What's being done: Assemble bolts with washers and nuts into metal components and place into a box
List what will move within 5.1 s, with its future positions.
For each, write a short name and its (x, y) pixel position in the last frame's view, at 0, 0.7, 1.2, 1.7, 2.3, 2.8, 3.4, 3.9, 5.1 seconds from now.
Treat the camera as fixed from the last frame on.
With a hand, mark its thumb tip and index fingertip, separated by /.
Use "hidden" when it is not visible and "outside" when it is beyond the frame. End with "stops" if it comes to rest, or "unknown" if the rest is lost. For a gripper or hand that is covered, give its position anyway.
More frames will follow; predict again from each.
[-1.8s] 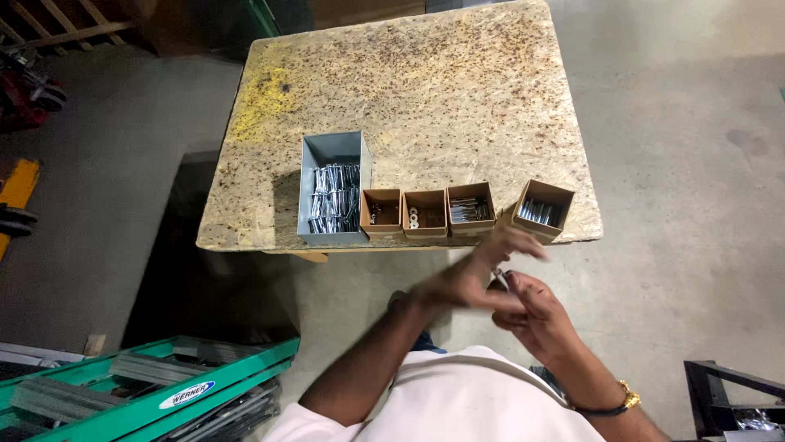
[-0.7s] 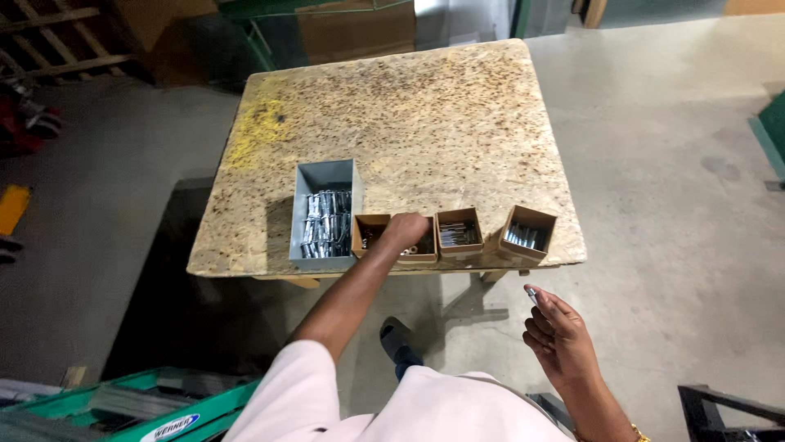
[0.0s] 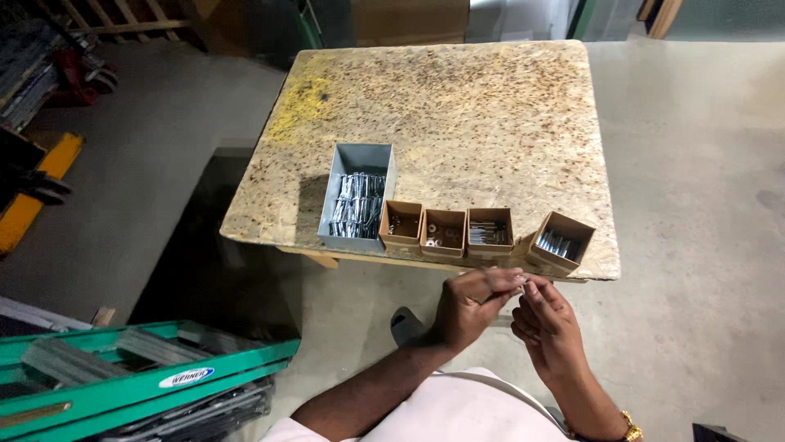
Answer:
silver metal sleeve anchor: (524, 286) (526, 299) (547, 317) (552, 325) (510, 345) (483, 364) (395, 399) (364, 426) (358, 441)
small steel washer: (521, 281) (523, 295) (538, 309) (539, 318) (495, 343) hidden hidden hidden hidden
small steel nut: hidden hidden hidden hidden (488, 343) (459, 362) (364, 406) (333, 434) outside
left hand: (520, 292)/(523, 284) (439, 240)/(450, 245) (407, 228)/(409, 224) (414, 230)/(419, 229) (490, 344)/(488, 335) (461, 368)/(458, 356) (366, 410)/(355, 409) outside/(331, 411) outside/(327, 430)
right hand: (529, 287)/(518, 280) (525, 304)/(513, 295) (533, 321)/(525, 307) (537, 329)/(531, 313) (490, 356)/(486, 337) (465, 370)/(461, 353) (410, 389)/(412, 398) (392, 409)/(389, 415) (381, 425)/(385, 437)

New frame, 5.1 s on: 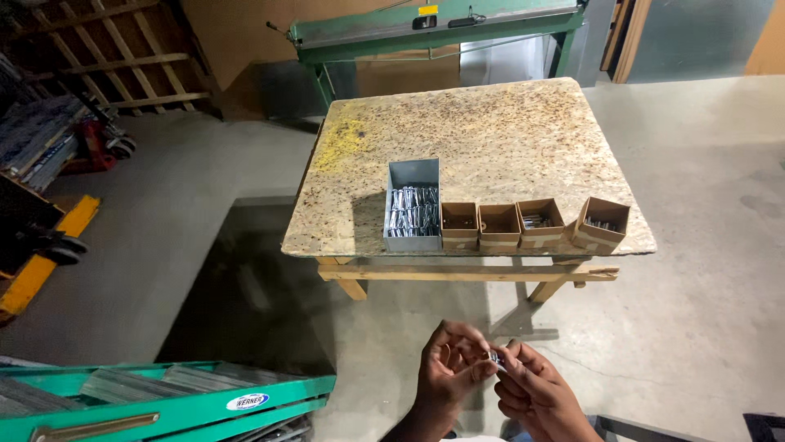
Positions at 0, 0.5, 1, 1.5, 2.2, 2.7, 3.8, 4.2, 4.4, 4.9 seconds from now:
silver metal sleeve anchor: (497, 361) (493, 360) (473, 341) (475, 329) (480, 307) (520, 272) (405, 220) hidden hidden hidden
small steel nut: (488, 355) (475, 344) (458, 333) (452, 319) (464, 295) (509, 264) hidden hidden hidden hidden
left hand: (498, 366)/(476, 344) (475, 347)/(457, 337) (459, 337)/(444, 329) (453, 323)/(438, 319) (462, 297)/(448, 299) (524, 276)/(508, 265) (411, 226)/(409, 220) (475, 236)/(474, 231) (488, 247)/(489, 244) (485, 251)/(486, 250)
right hand: (505, 358)/(510, 369) (488, 374)/(490, 358) (485, 344)/(481, 363) (479, 342)/(480, 339) (492, 314)/(491, 339) (531, 283)/(525, 306) (590, 250)/(580, 257) (608, 236)/(599, 235) (595, 240)/(592, 241) (580, 237)/(580, 235)

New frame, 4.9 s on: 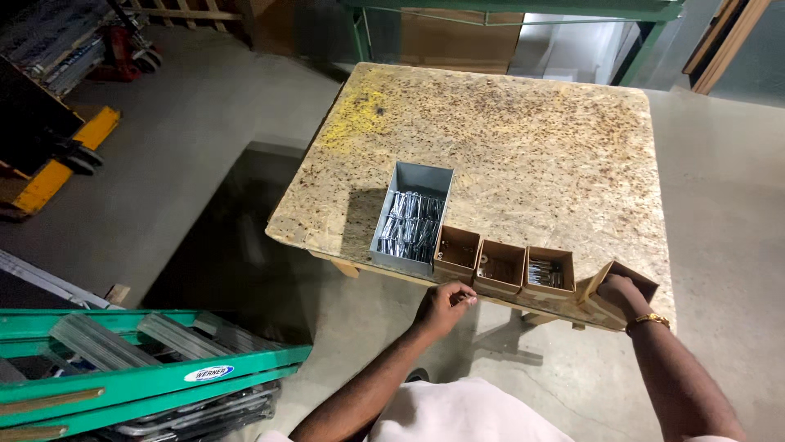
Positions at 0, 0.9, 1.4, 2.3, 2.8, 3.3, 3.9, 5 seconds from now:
silver metal sleeve anchor: hidden (662, 277) (612, 338) (647, 346) (593, 292) (572, 312) (592, 327) (594, 315)
steel bolt: hidden hidden hidden (586, 272) (562, 273) (546, 301) hidden hidden
left hand: (472, 298)/(474, 296) (485, 291)/(488, 292) (547, 275)/(554, 278) (596, 260)/(599, 249) (561, 289)/(565, 266) (570, 324)/(578, 307) (511, 265)/(510, 262) (564, 270)/(567, 265)
right hand: (592, 286)/(594, 281) (644, 272)/(660, 265) (614, 331)/(613, 317) (656, 345)/(650, 338) (600, 289)/(602, 287) (591, 285)/(563, 275) (596, 319)/(582, 298) (597, 316)/(602, 330)

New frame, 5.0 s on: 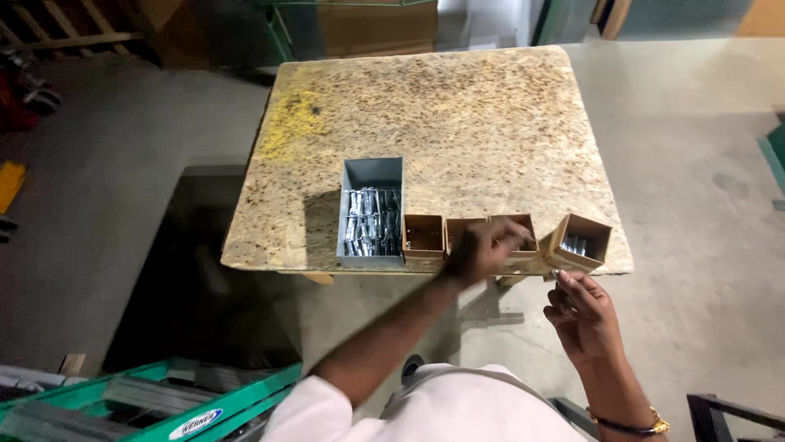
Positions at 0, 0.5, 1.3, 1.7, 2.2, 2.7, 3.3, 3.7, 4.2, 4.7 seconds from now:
silver metal sleeve anchor: (558, 276) (514, 279) (540, 284) (559, 296) (561, 295) (520, 294) (495, 293) (502, 302) (505, 307) (499, 304)
small steel washer: (530, 239) (507, 276) (536, 284) (557, 295) (558, 294) (516, 294) hidden hidden hidden hidden
left hand: (523, 240)/(525, 235) (505, 292)/(504, 282) (430, 239)/(432, 235) (429, 230)/(433, 231) (427, 235)/(432, 236) (491, 297)/(496, 288) (485, 301)/(486, 284) (499, 314)/(498, 299) (504, 326)/(503, 306) (499, 315)/(492, 307)
right hand: (560, 277)/(568, 288) (518, 272)/(504, 261) (543, 282)/(534, 277) (563, 292)/(555, 290) (566, 293)/(556, 289) (520, 296)/(520, 295) (498, 301)/(501, 297) (499, 308)/(498, 303) (504, 308)/(503, 306) (498, 302)/(507, 311)

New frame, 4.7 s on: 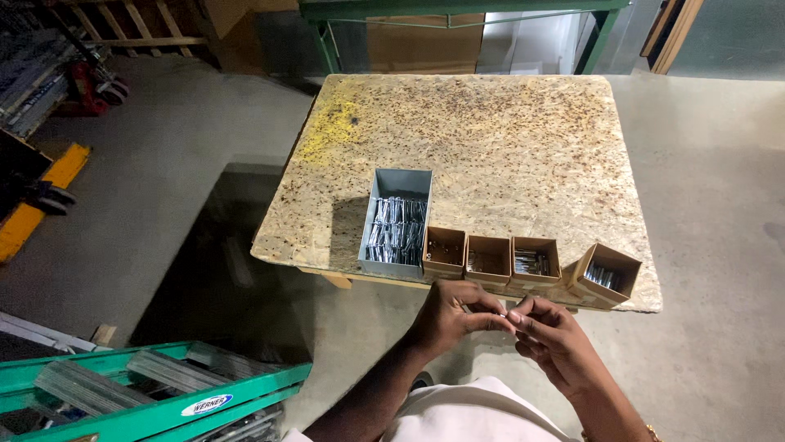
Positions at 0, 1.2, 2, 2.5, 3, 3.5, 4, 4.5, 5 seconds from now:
silver metal sleeve anchor: (513, 318) (521, 321) (518, 313) (516, 313) (514, 312) (498, 300) stops
small steel nut: (505, 316) (507, 316) (503, 306) (502, 306) (500, 302) (486, 295) stops
left hand: (511, 328)/(505, 319) (509, 325)/(506, 312) (506, 316)/(493, 294) (498, 311)/(490, 294) (500, 311)/(487, 291) (485, 304)/(466, 289) (491, 297)/(476, 289) (486, 296)/(481, 283) (490, 297)/(478, 281)
right hand: (512, 317)/(520, 327) (514, 313)/(528, 316) (513, 305)/(529, 312) (512, 303)/(528, 311) (507, 302)/(527, 314) (511, 297)/(506, 308) (510, 290)/(515, 317) stops

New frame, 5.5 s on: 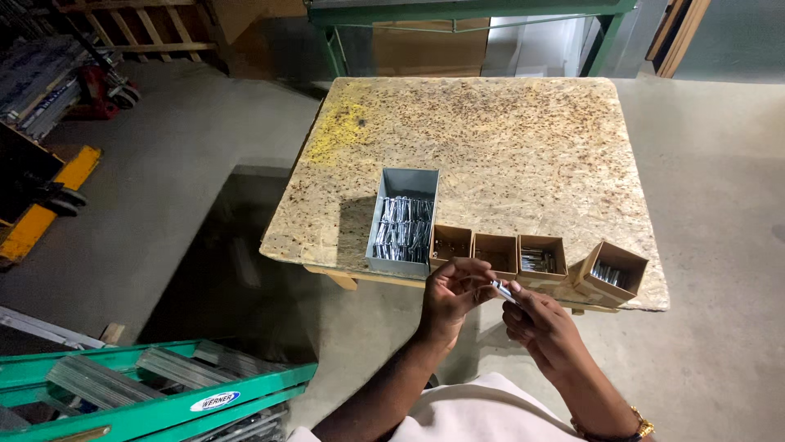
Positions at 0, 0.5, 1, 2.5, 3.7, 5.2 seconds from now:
silver metal sleeve anchor: (505, 292) (499, 284) (501, 282) (400, 250) hidden hidden
small steel nut: (493, 284) (481, 272) (481, 273) hidden hidden hidden
left hand: (494, 290)/(486, 270) (484, 278)/(473, 268) (483, 278)/(467, 274) (394, 244)/(395, 238) (429, 225)/(422, 217) (537, 287)/(537, 285)
right hand: (511, 284)/(515, 309) (519, 286)/(514, 295) (528, 279)/(510, 300) (503, 294)/(506, 308) (595, 273)/(594, 266) (593, 271)/(601, 271)

